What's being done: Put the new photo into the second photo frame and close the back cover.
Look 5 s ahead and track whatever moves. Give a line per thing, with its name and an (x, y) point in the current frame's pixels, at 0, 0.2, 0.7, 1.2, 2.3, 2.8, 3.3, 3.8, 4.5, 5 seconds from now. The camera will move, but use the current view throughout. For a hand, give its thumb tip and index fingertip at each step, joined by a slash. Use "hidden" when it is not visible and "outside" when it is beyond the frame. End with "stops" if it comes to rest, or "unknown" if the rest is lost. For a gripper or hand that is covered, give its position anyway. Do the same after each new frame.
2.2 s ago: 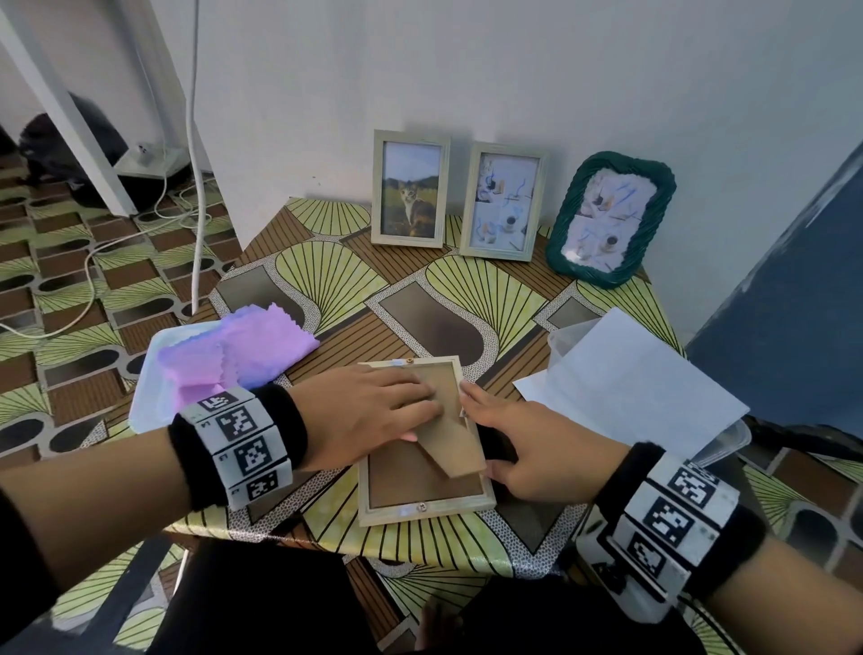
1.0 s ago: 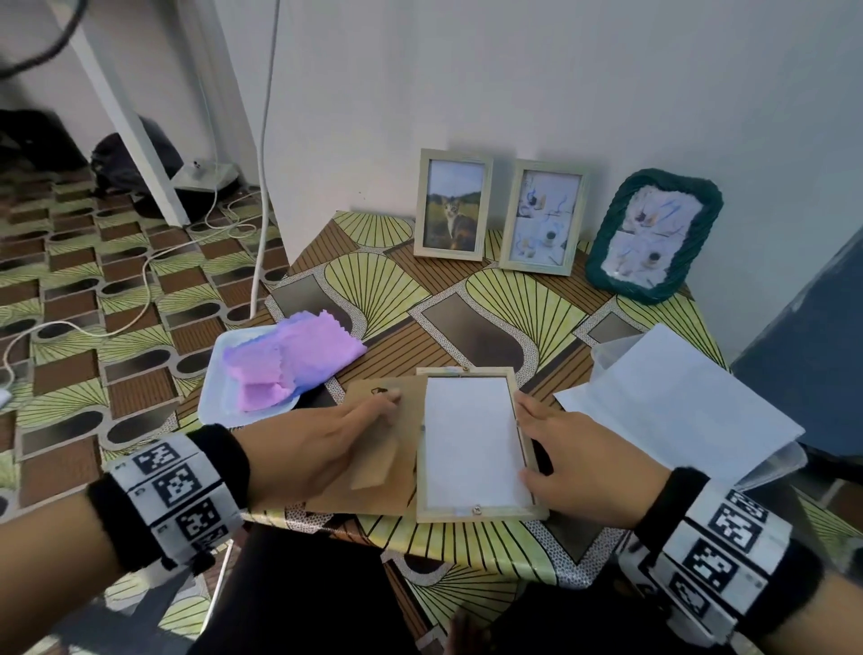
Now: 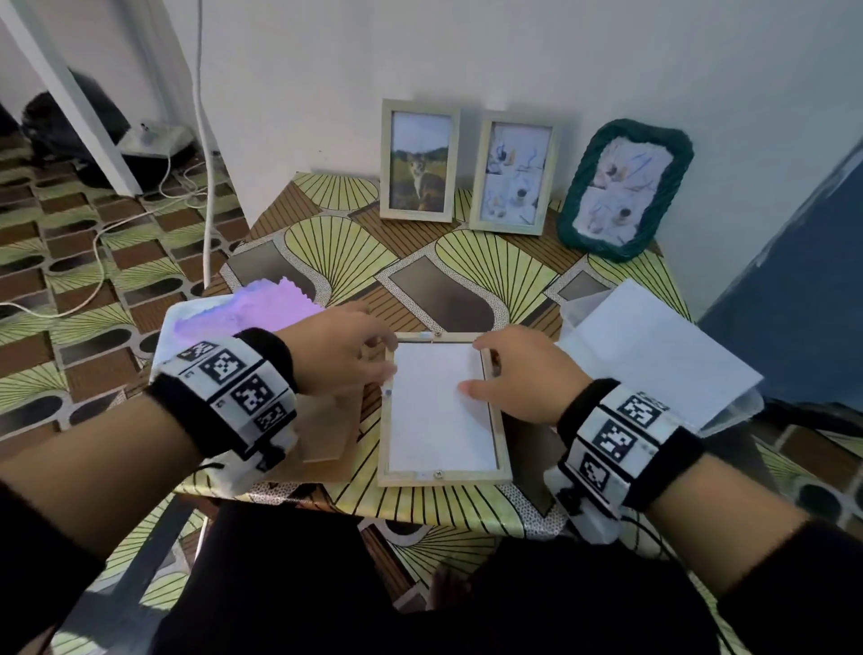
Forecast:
white-backed old photo: (440, 406) (440, 406) (440, 406) (440, 406) (440, 406) (440, 406) (440, 406) (435, 399) (447, 283) (558, 388)
left hand: (397, 365)/(398, 346) (405, 370)/(403, 347) (421, 362)/(401, 342) (419, 363)/(403, 337) (416, 359)/(400, 345) (415, 361)/(398, 344) (417, 368)/(400, 343) (416, 355)/(398, 350) (417, 258)/(417, 246) (505, 332)/(501, 322)
right hand: (457, 385)/(473, 347) (455, 392)/(473, 363) (451, 395)/(476, 366) (448, 396)/(473, 355) (447, 396)/(473, 360) (449, 397)/(472, 354) (450, 401)/(473, 348) (448, 394)/(468, 344) (618, 366)/(620, 345) (677, 437)/(687, 459)

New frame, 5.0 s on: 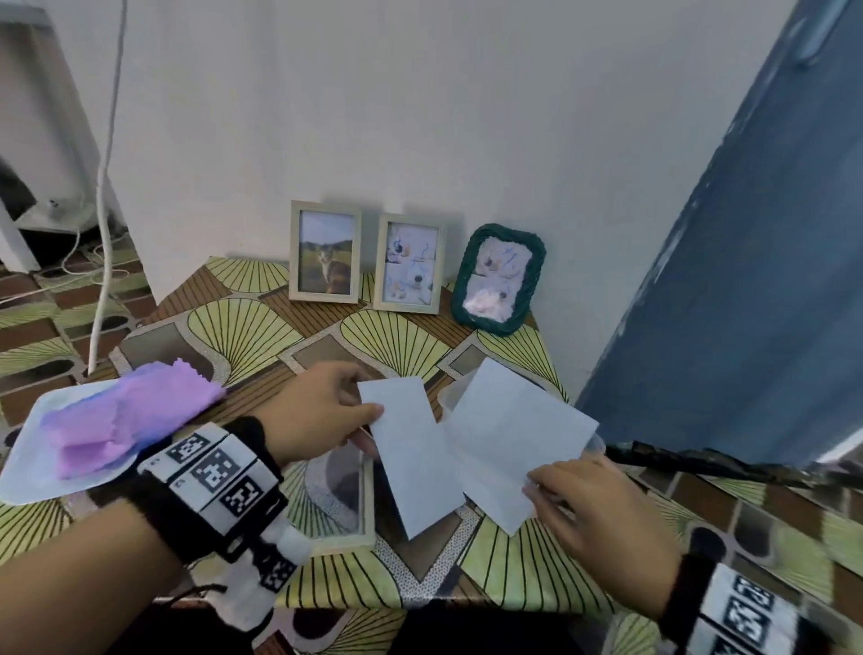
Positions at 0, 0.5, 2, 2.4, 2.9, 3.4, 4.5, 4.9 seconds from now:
white-backed old photo: (413, 452) (455, 459) (471, 474) (471, 474) (471, 474) hidden hidden hidden
cat photo with white back: (519, 425) (519, 425) (516, 426) (530, 373) (415, 351) (338, 458) (309, 475) (310, 473)
left hand: (382, 404)/(381, 395) (419, 429)/(410, 408) (461, 422)/(443, 372) (452, 397)/(446, 351) (359, 376)/(369, 312) (232, 515)/(251, 443) (214, 554)/(240, 452) (210, 551)/(248, 462)
right hand: (525, 489)/(536, 508) (510, 460)/(524, 476) (538, 419)/(565, 418) (570, 353)/(575, 373) (465, 370)/(466, 356) (361, 469)/(360, 415) (326, 497)/(348, 434) (323, 498)/(342, 434)

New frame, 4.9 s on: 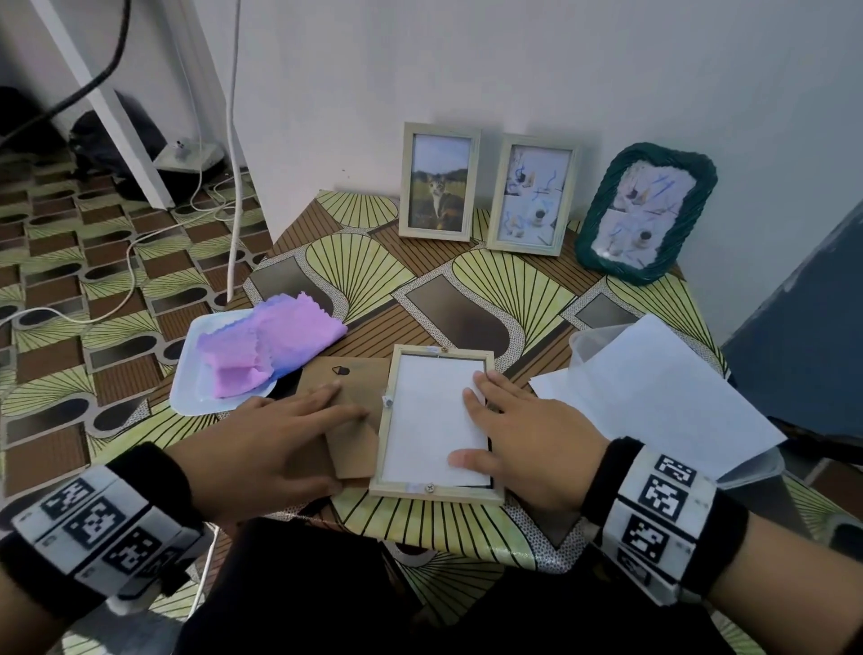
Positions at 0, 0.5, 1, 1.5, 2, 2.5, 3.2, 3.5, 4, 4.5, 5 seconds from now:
brown frame back cover: (341, 409) (341, 409) (341, 409) (341, 409) (318, 450) (311, 379) (444, 421) (448, 425) (448, 427) (437, 433) (438, 432)
left hand: (348, 483)/(377, 401) (371, 444)/(399, 386) (390, 459)/(404, 385) (385, 461)/(400, 381) (303, 534)/(349, 433) (293, 395)/(331, 351) (437, 482)/(480, 425) (451, 482)/(486, 429) (402, 433)/(402, 390) (402, 463)/(391, 383) (404, 462)/(408, 389)
right hand: (450, 447)/(463, 381) (490, 412)/(479, 391) (487, 411)/(494, 412) (477, 419)/(479, 396) (465, 448)/(456, 404) (471, 449)/(462, 391) (494, 450)/(495, 418) (499, 433)/(502, 428) (500, 431)/(514, 435) (483, 446)/(500, 447) (477, 424)/(488, 418)

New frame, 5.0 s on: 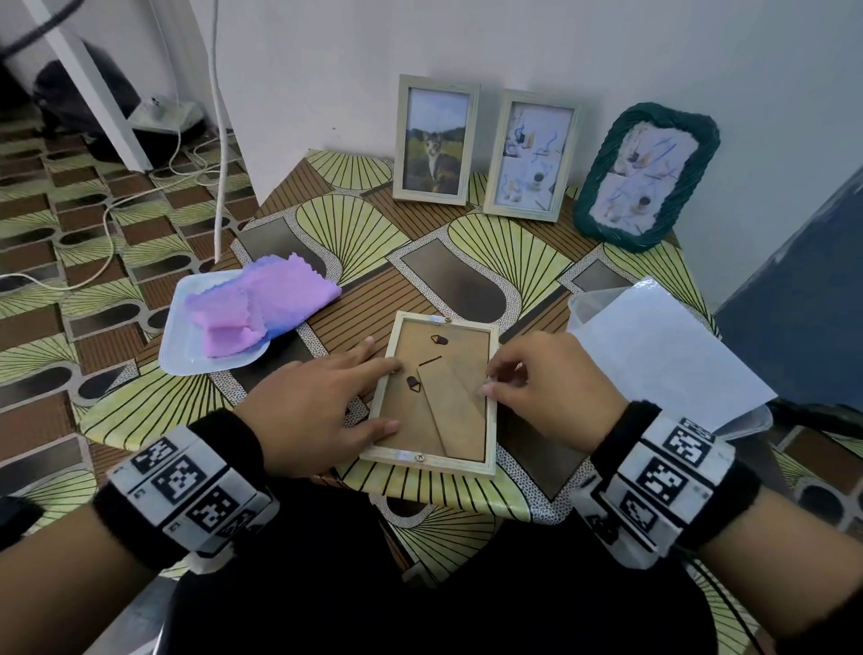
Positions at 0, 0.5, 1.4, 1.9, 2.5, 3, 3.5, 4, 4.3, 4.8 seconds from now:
light wooden photo frame: (434, 392) (435, 392) (414, 394) stops
brown frame back cover: (436, 392) (437, 392) (414, 392) stops
left hand: (402, 420)/(406, 350) (388, 429)/(395, 398) (356, 406)/(341, 343) (346, 420)/(332, 378) (344, 417)/(343, 365) (345, 419)/(350, 373) (345, 421)/(354, 372) stops
right hand: (475, 384)/(485, 379) (473, 346)/(473, 336) (488, 408)/(530, 414) (485, 407)/(518, 411) (480, 404)/(493, 397) (484, 404)/(494, 401) (485, 404)/(489, 387) (484, 398)/(503, 409) (481, 403)/(476, 383) (478, 410)/(468, 384)

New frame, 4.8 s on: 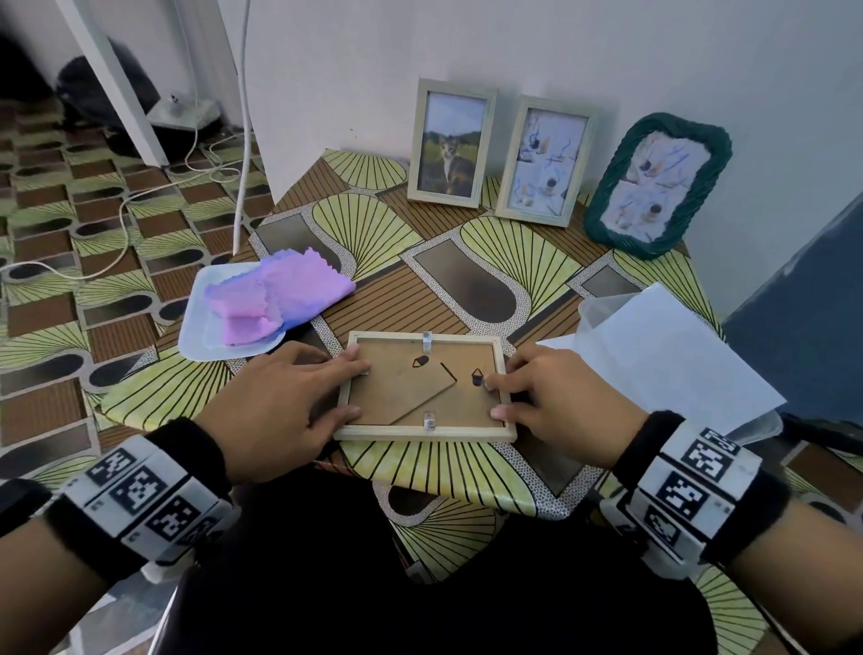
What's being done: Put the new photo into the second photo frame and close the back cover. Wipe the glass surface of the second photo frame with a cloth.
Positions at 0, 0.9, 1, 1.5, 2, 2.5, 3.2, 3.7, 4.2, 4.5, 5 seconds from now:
light wooden photo frame: (426, 385) (460, 356) (469, 332) (437, 330) (425, 368) stops
brown frame back cover: (426, 384) (459, 348) (472, 320) hidden hidden hidden hidden hidden hidden hidden hidden
cat photo with white back: hidden hidden hidden (439, 330) (426, 367) stops
pink-purple cloth: (276, 293) (276, 293) (276, 293) (276, 293) (276, 293) (282, 273) (279, 290) (262, 306) (265, 316) (269, 311) (389, 270)
left hand: (357, 412)/(371, 360) (408, 392)/(429, 357) (414, 361)/(438, 340) (385, 321)/(402, 317) (377, 363)/(375, 358) (345, 313)/(331, 277) (244, 313)/(267, 261) (244, 311)/(248, 292) (256, 368)/(256, 311) (232, 341)/(258, 330) (359, 295)/(360, 303)
right hand: (487, 406)/(477, 381) (525, 292)/(504, 309) (552, 266)/(513, 287) (515, 274)/(486, 286) (452, 343)/(447, 338) (443, 336)/(444, 340) (440, 366)/(434, 353) (442, 365)/(436, 351) (443, 372)/(438, 356) (444, 374)/(436, 355) (467, 353)/(452, 338)

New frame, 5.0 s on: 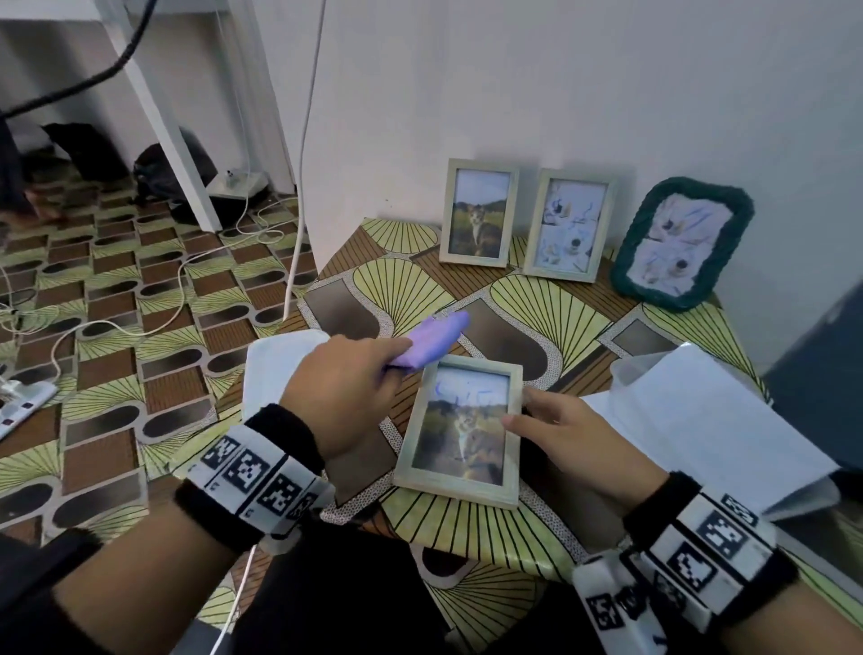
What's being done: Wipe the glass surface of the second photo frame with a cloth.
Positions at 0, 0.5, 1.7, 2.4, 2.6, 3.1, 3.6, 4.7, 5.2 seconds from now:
cat photo with white back: (462, 427) (455, 380) (440, 439) (450, 432) (447, 435) (467, 405) (461, 424) stops
pink-purple cloth: (429, 340) (484, 420) (464, 424) (454, 393) (450, 391) (446, 428) (486, 444) (488, 407) (474, 390)
left hand: (402, 363)/(402, 370) (477, 449)/(476, 410) (431, 485)/(432, 361) (436, 481)/(441, 355) (437, 481)/(440, 359) (437, 478)/(435, 362) (433, 489)/(437, 363) stops
right hand: (503, 415)/(488, 400) (524, 398)/(518, 386) (472, 438)/(456, 393) (452, 438)/(435, 373) (455, 433)/(429, 376) (471, 468)/(418, 441) (509, 469)/(479, 462) (497, 427)/(483, 427) (486, 407)/(479, 412)

